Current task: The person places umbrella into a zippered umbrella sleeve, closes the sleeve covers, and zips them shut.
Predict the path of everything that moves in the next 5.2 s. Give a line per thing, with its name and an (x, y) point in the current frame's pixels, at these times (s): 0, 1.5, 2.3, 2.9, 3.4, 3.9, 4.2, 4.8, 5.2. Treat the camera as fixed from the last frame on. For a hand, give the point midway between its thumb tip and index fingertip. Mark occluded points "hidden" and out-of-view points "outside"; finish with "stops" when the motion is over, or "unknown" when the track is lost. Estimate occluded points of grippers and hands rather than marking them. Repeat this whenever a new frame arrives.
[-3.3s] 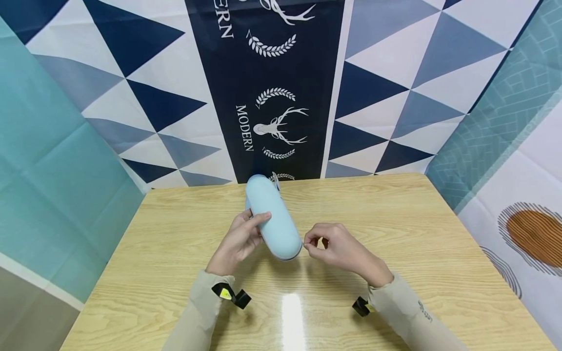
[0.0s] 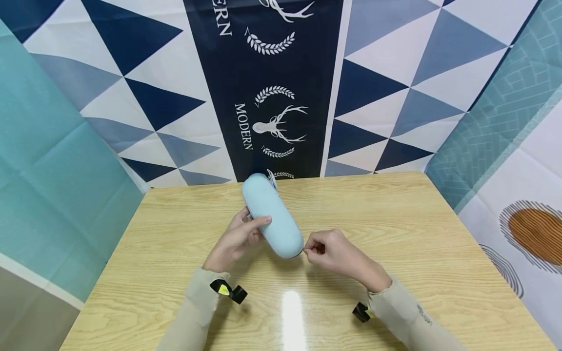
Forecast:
right hand: (316, 254) (321, 258) (326, 258) (312, 263) (313, 256) (313, 257) (312, 257) (308, 258) (318, 241)

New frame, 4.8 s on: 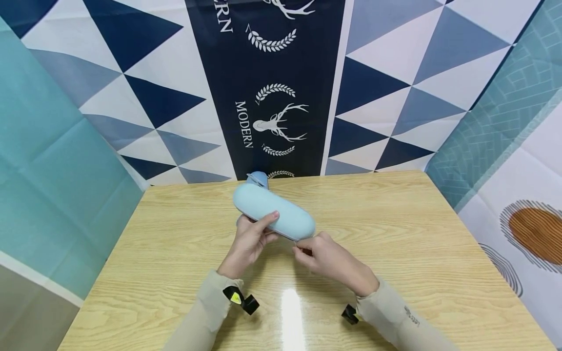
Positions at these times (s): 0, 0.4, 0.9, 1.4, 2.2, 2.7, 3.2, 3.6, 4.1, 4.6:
pale blue zippered umbrella case: (275, 213) (275, 213) (277, 213) (281, 215) (287, 228) (291, 239) (298, 247) (297, 247) (289, 241) (289, 244)
left hand: (280, 208) (281, 209) (284, 209) (286, 211) (264, 210) (276, 209) (304, 228) (313, 236) (303, 229) (303, 232)
right hand: (308, 257) (319, 240) (322, 211) (313, 220) (326, 220) (320, 217) (316, 213) (311, 211) (314, 208) (315, 211)

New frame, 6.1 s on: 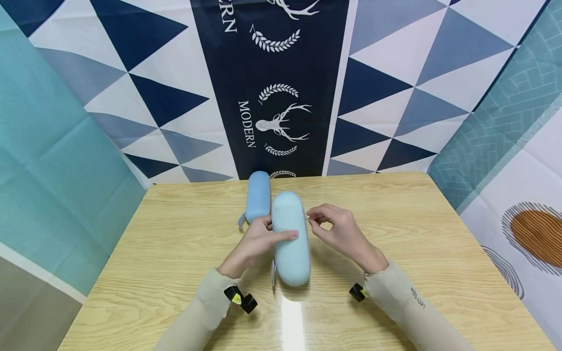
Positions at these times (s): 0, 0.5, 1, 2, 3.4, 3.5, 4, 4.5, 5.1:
pale blue zippered umbrella case: (291, 239) (290, 238) (289, 239) (290, 240) (284, 235) (284, 235) (284, 230) (277, 224) (274, 220)
left hand: (303, 226) (302, 225) (300, 225) (301, 226) (295, 219) (295, 219) (291, 214) (283, 209) (280, 207)
right hand: (319, 221) (319, 224) (319, 228) (321, 235) (318, 242) (318, 242) (319, 248) (317, 252) (315, 255)

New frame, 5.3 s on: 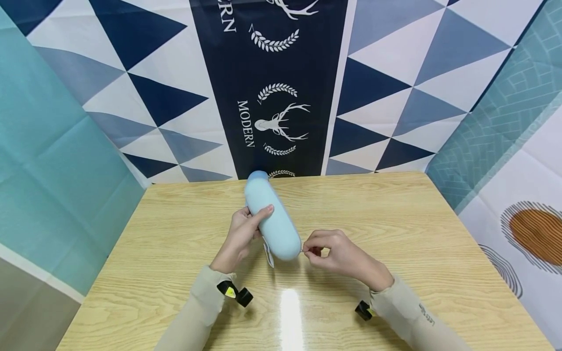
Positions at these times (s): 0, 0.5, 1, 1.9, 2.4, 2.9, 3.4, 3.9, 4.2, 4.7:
pale blue zippered umbrella case: (273, 218) (272, 218) (271, 217) (287, 221) (285, 242) (281, 250) (278, 252) (277, 254) (275, 257) (270, 258)
left hand: (279, 206) (278, 205) (275, 204) (277, 205) (303, 238) (303, 253) (301, 253) (300, 252) (297, 253) (292, 255)
right hand: (314, 254) (314, 257) (308, 236) (316, 226) (309, 239) (307, 240) (316, 231) stops

